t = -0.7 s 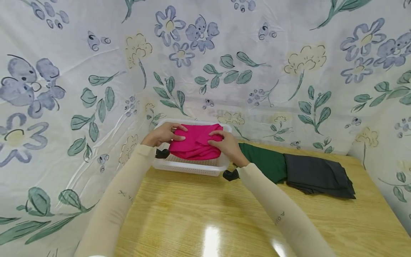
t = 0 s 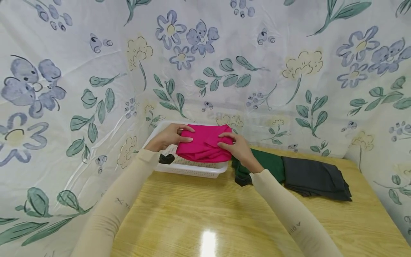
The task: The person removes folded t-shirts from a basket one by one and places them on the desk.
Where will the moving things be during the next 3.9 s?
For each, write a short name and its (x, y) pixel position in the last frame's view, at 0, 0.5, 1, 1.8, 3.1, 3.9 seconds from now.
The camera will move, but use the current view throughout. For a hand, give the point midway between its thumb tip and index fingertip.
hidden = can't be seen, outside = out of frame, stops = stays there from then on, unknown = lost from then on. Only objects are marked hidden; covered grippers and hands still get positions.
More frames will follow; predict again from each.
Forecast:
folded pink t-shirt: (205, 143) (216, 147) (226, 150) (242, 159) (270, 180) (283, 195)
left hand: (184, 136) (194, 139) (204, 143) (219, 151) (246, 170) (256, 184)
right hand: (208, 140) (219, 143) (229, 147) (244, 156) (271, 178) (284, 191)

